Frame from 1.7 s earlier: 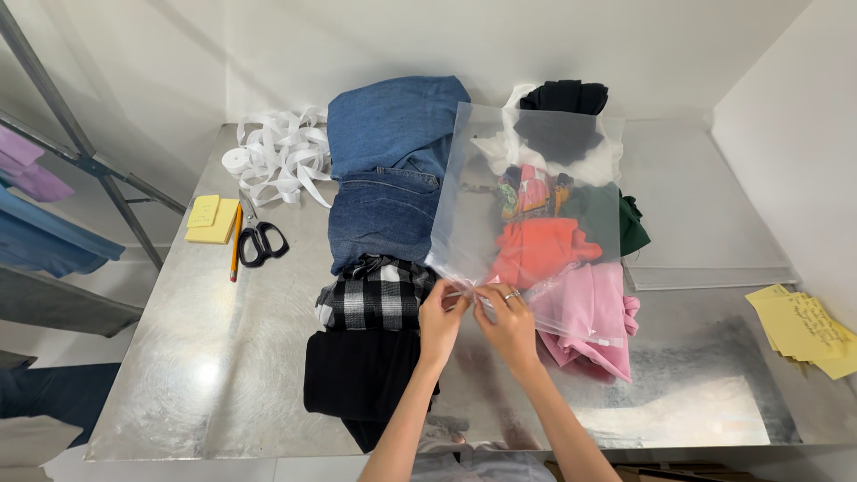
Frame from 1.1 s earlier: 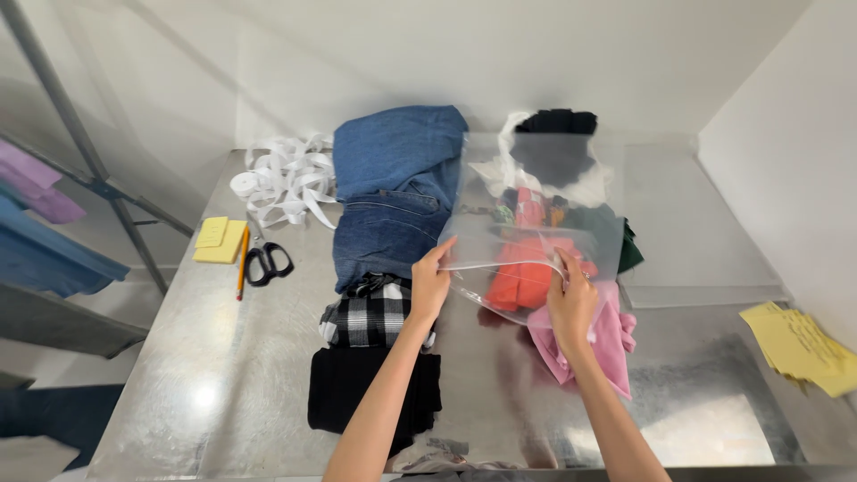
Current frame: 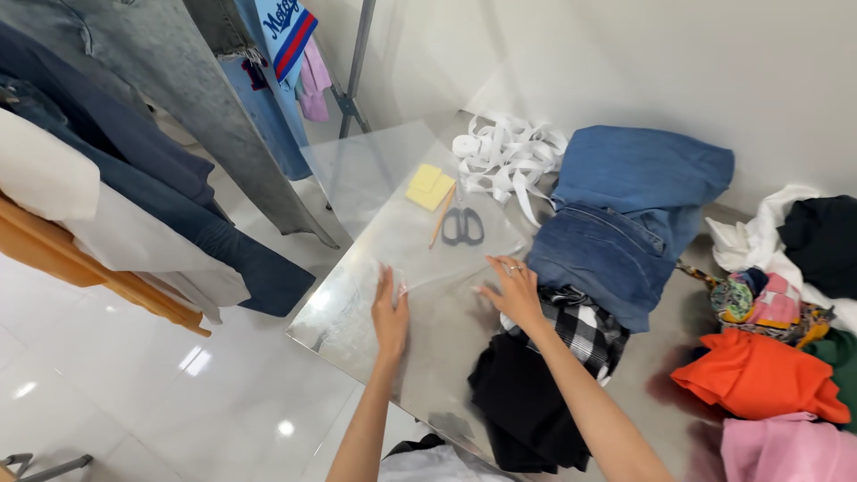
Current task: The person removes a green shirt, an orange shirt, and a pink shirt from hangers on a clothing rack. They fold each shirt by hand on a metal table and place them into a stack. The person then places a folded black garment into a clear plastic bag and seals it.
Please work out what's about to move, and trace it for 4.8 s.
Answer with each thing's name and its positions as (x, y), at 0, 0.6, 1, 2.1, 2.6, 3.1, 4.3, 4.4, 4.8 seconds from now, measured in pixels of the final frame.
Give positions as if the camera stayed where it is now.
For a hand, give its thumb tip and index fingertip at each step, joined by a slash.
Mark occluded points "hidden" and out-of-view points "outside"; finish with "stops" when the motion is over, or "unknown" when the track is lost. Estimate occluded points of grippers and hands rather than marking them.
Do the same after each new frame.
clear plastic zip bag: (408, 208) (424, 227) (410, 252) (404, 328) (394, 331) (395, 326) (527, 348) (523, 352) (499, 354)
folded black garment: (525, 402) (525, 402) (525, 402) (549, 429) (530, 337) (488, 380) (498, 277) (498, 294) (453, 291)
left hand: (403, 286)/(389, 266) (433, 277)/(431, 274) (414, 273)/(411, 279) (446, 357)/(442, 366) (467, 350)/(470, 354) (494, 359)/(495, 351) (490, 342)/(494, 348) (446, 330)/(430, 328) (433, 339)/(438, 353)
right hand: (482, 285)/(487, 255) (487, 283)/(492, 267) (540, 387)/(536, 351) (544, 419)/(547, 390) (558, 335)/(534, 337) (481, 360)/(491, 346) (493, 297)/(535, 284) (496, 287)/(524, 297) (459, 293)/(456, 284)

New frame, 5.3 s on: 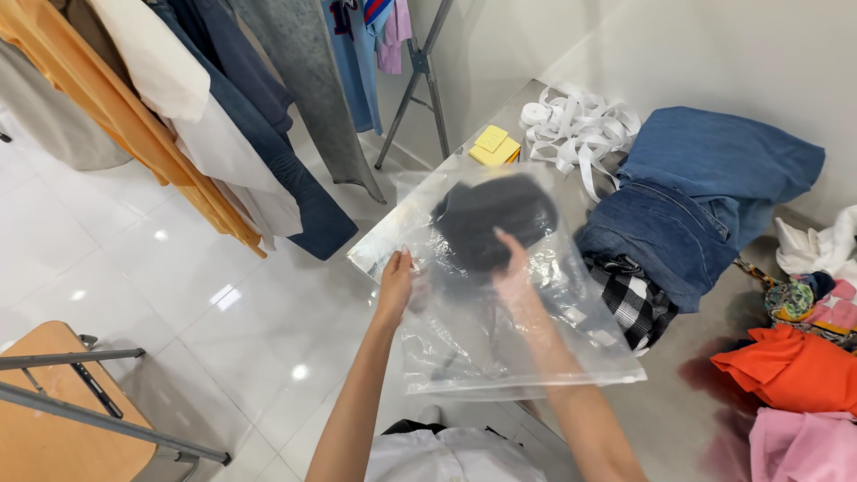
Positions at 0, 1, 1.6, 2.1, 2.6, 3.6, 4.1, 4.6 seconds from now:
clear plastic zip bag: (498, 284) (477, 271) (462, 285) (451, 297) (480, 292) (461, 291) (473, 238) (488, 200)
folded black garment: (493, 225) (452, 208) (454, 220) (459, 239) (472, 246) (467, 243) (481, 224) (492, 176)
left hand: (410, 249)/(417, 258) (429, 290)/(427, 299) (471, 365)/(477, 355) (552, 389)/(554, 412) (368, 369)/(381, 391) (390, 243)/(400, 276) (400, 171)/(393, 202) (407, 143)/(409, 149)
right hand: (497, 222)/(495, 223) (566, 317)/(565, 310) (572, 346)/(574, 352) (552, 385)/(557, 404) (604, 363)/(611, 385) (533, 261)/(529, 277) (585, 173)/(584, 184) (597, 164)/(599, 177)

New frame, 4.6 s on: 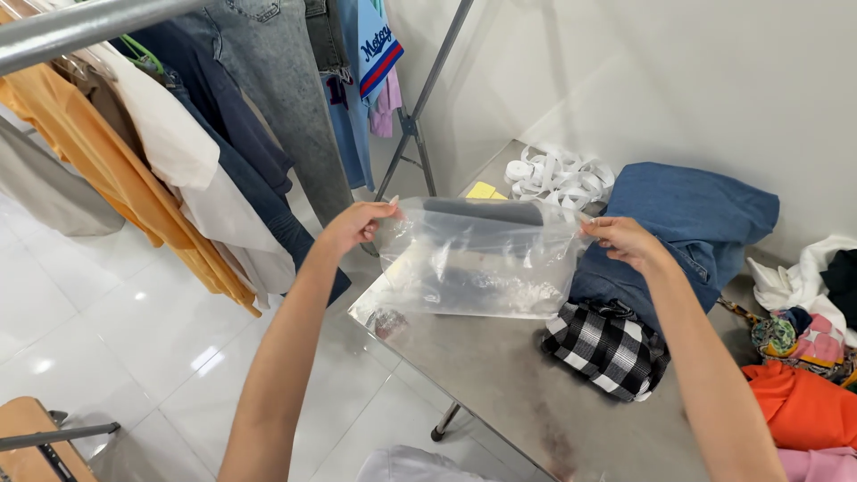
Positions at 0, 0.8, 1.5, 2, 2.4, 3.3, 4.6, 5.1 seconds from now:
clear plastic zip bag: (479, 257) (460, 275) (454, 300) (456, 313) (455, 302) stops
folded black garment: (482, 234) (460, 265) (452, 296) (455, 315) (455, 303) (454, 299) stops
left hand: (401, 207)/(402, 211) (373, 282)/(381, 284) (384, 291)/(387, 301) (380, 312)/(375, 320) (457, 279)/(446, 262) (456, 284)/(448, 266) (458, 286)/(449, 265) (450, 282)/(438, 264)
right hand: (578, 220)/(580, 231) (545, 308)/(540, 306) (519, 321)/(521, 334) (532, 347)/(535, 362) (463, 292)/(482, 269) (464, 296)/(480, 272) (466, 299)/(483, 275) (479, 297)/(496, 277)

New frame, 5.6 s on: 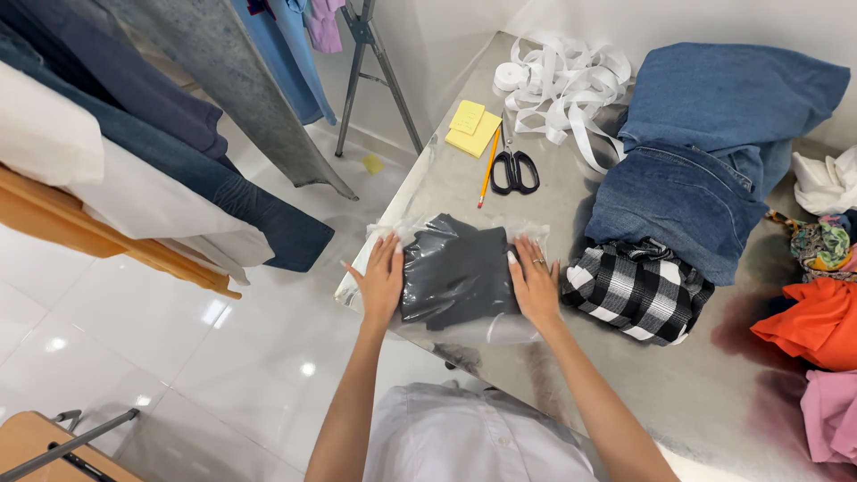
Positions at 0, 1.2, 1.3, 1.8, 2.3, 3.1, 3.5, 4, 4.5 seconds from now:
clear plastic zip bag: (455, 278) (460, 278) (463, 277) (454, 275) (455, 270) (440, 253) stops
folded black garment: (455, 274) (458, 272) (459, 273) (456, 273) (455, 267) (433, 253) stops
black and white plaid garment: (636, 293) (636, 293) (636, 293) (636, 293) (636, 293) (648, 294) (691, 297) outside (765, 84)
left hand: (402, 249)/(400, 236) (386, 257)/(378, 273) (384, 259)/(382, 273) (376, 249)/(374, 258) (376, 223)/(368, 219) (650, 291)/(601, 270) (701, 276)/(628, 265) outside/(761, 74) (699, 70)/(652, 84)
right hand: (509, 258)/(513, 238) (532, 271)/(549, 267) (530, 268)/(549, 266) (539, 269)/(542, 273) (546, 294)/(546, 292) (691, 310)/(694, 316) (732, 297)/(712, 302) outside (796, 103)/(795, 126)

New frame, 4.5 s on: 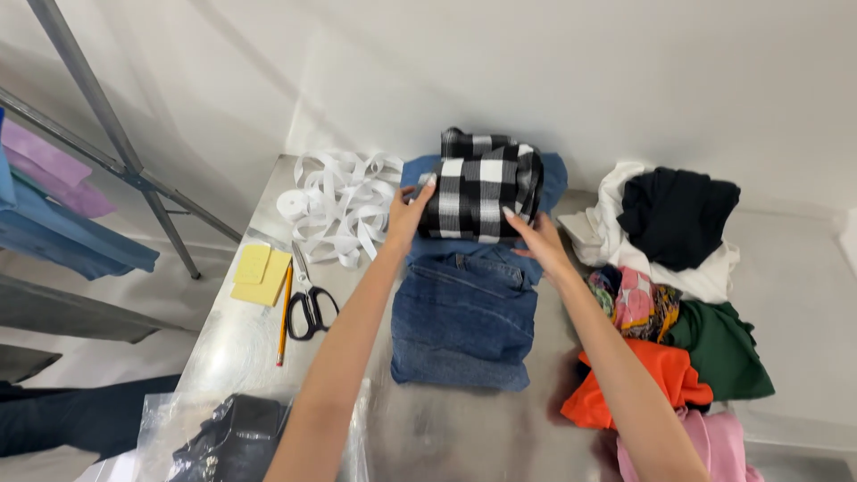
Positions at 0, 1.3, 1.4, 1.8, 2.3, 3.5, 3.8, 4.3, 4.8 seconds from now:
folded dark blue jeans: (463, 321) (490, 155) (489, 146) (481, 137) (483, 135) (475, 139) stops
folded pink shirt: (710, 449) (710, 449) (710, 449) (710, 449) (710, 449) (710, 449) (640, 441) (714, 407) (702, 226)
left hand: (433, 183)/(413, 191) (451, 141)/(422, 168) (441, 139)/(417, 169) (440, 126)/(421, 156) (409, 151)/(399, 170) (578, 383)/(552, 375) (671, 460)/(610, 437) (818, 473)/(714, 398) (786, 246)/(700, 213)
right hand: (504, 210)/(528, 213) (533, 152)/(560, 166) (527, 149)/(558, 162) (523, 138)/(544, 156) (580, 159)/(565, 172) outside/(758, 471) (703, 478)/(724, 459) (778, 433)/(768, 417) (768, 242)/(779, 240)

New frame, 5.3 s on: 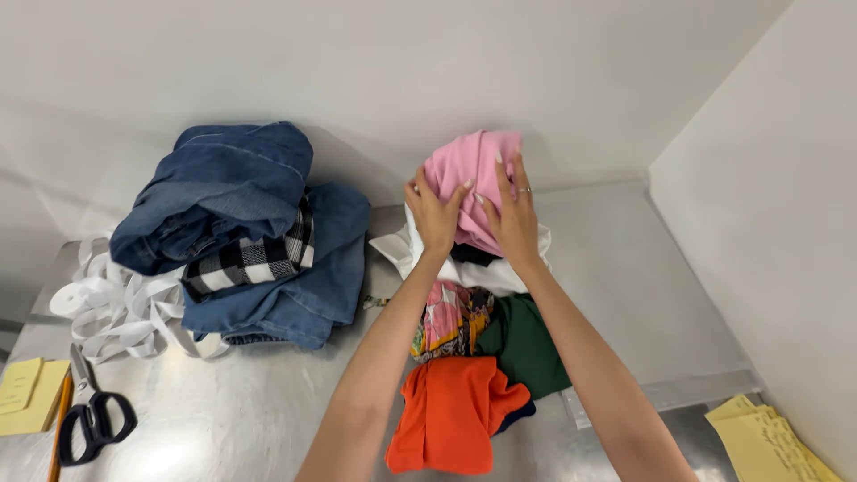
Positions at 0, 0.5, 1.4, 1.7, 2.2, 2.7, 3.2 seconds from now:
folded orange shirt: (453, 412) (453, 412) (460, 416) (461, 419) (471, 284) stops
left hand: (472, 182)/(426, 168) (458, 196)/(440, 185) (450, 399)/(414, 392) (462, 438)/(422, 380) (458, 295)/(417, 276) (378, 377)/(359, 358) outside
right hand: (481, 192)/(493, 160) (478, 200)/(481, 170) (499, 415)/(511, 419) (470, 412)/(478, 400) (489, 305)/(511, 297) (443, 380)/(441, 358) outside

